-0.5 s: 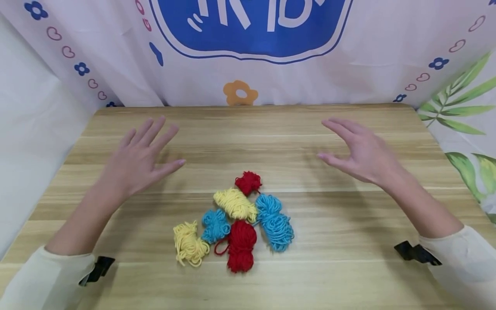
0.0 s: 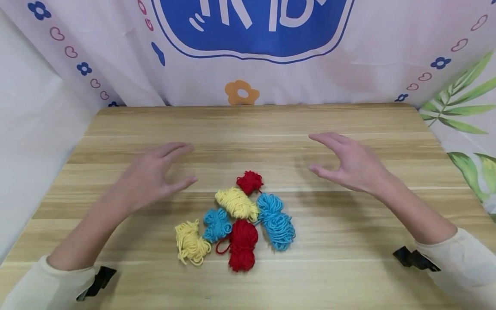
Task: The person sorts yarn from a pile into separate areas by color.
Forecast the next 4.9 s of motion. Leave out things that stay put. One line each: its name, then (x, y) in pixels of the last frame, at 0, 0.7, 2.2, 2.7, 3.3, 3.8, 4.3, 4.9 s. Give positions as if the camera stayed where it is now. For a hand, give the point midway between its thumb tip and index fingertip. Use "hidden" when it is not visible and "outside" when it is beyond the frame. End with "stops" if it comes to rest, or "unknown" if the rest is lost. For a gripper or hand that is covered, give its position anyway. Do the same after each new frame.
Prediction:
small blue yarn ball: (217, 225) (217, 225) (211, 221) (206, 209) (198, 188) (186, 171) (175, 157) (169, 151)
left hand: (189, 164) (215, 221) (214, 222) (209, 210) (198, 189) (187, 170) (174, 157) (168, 150)
right hand: (303, 152) (281, 174) (264, 207) (262, 212) (259, 216) (258, 217) (258, 221) (260, 226)

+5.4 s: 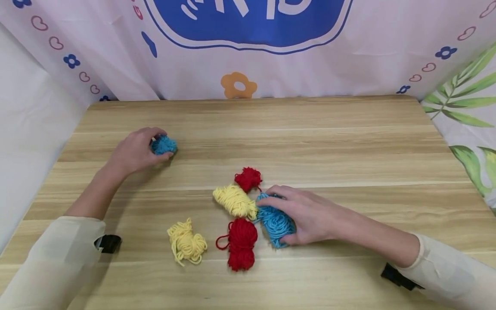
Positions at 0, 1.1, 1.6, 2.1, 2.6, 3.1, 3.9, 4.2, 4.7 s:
large blue yarn bundle: (275, 220) (276, 221) (274, 216) (269, 205) (264, 195) (257, 186) (245, 176) (241, 171) (233, 163)
left hand: (163, 145) (162, 145) (161, 143) (162, 142) (169, 146) (177, 153) (180, 160) (181, 162) (183, 167)
right hand: (260, 223) (266, 223) (265, 218) (261, 205) (256, 195) (248, 187) (235, 175) (231, 168) (223, 160)

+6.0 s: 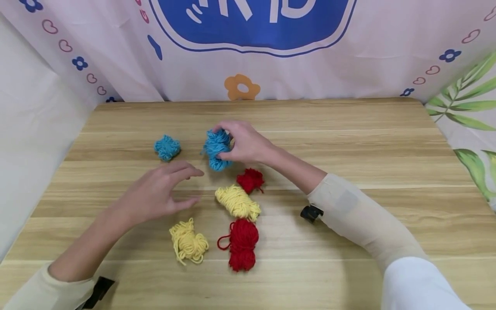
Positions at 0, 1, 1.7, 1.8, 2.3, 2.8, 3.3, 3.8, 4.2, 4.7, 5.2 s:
large blue yarn bundle: (218, 150) (203, 145) (198, 141) stops
loose yellow yarn bundle: (188, 242) (188, 242) (188, 242) (188, 242) (188, 242) (188, 242) (188, 242) (192, 241) (192, 242) (195, 241) (198, 233)
left hand: (195, 187) (201, 204) (204, 213) (204, 215) (206, 217) (200, 238) (191, 250) (191, 251) (192, 251) (195, 247) (200, 238)
right hand: (208, 145) (193, 139) (189, 136) (188, 135) (184, 135) (184, 137) (185, 137) (187, 136) (187, 137) (193, 142) (195, 156)

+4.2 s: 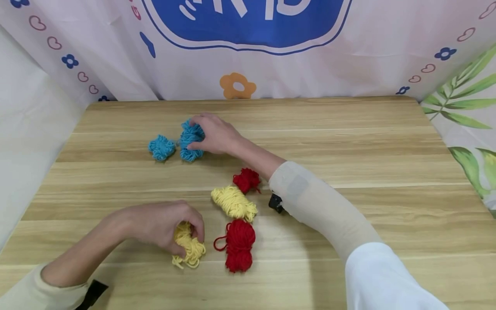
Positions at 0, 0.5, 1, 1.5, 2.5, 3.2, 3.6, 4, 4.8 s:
loose yellow yarn bundle: (188, 245) (190, 243) (193, 235) (198, 228) (203, 212) (202, 193) (206, 176) (209, 164) (215, 158)
left hand: (187, 253) (190, 250) (195, 241) (201, 232) (204, 214) (200, 194) (202, 174) (205, 163) (211, 157)
right hand: (182, 137) (188, 142) (190, 157) (195, 167) (213, 191) (217, 197) (220, 207) stops

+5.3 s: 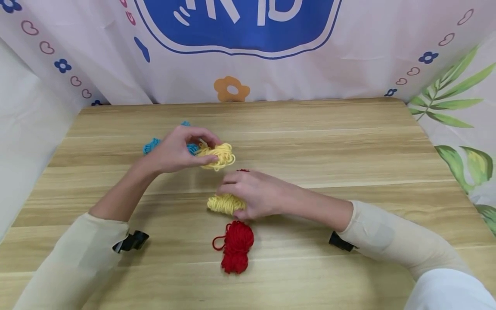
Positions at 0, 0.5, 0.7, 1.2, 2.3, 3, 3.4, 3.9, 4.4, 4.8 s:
loose yellow yarn bundle: (216, 156) (221, 153) (223, 153) (229, 152) (236, 146) (236, 142) (238, 141) stops
oblong yellow yarn skein: (229, 204) (229, 206) (230, 206) (231, 207) (240, 196) (253, 179) (258, 170) (258, 168) stops
left hand: (212, 154) (218, 152) (220, 151) (226, 150) (233, 144) (233, 140) stops
right hand: (220, 205) (225, 203) (226, 203) (227, 203) (238, 192) (250, 177) (255, 167) (256, 165) (256, 162) (256, 160)

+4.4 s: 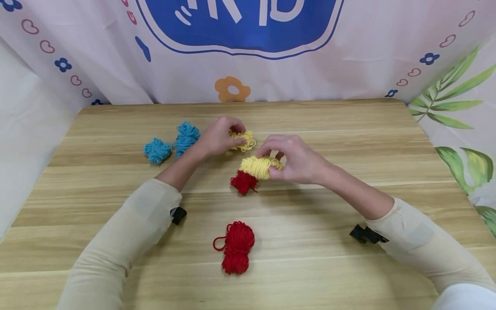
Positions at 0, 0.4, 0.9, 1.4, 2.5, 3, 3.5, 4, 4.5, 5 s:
oblong yellow yarn skein: (261, 167) (261, 165) (262, 160) (266, 154) (270, 143) (272, 140) (270, 137) stops
left hand: (240, 139) (236, 137) (226, 134) (223, 143) (232, 163) (236, 170) (240, 173) (242, 177) (243, 180) (244, 183)
right hand: (258, 163) (258, 161) (260, 157) (263, 150) (266, 140) (266, 137) (265, 134) stops

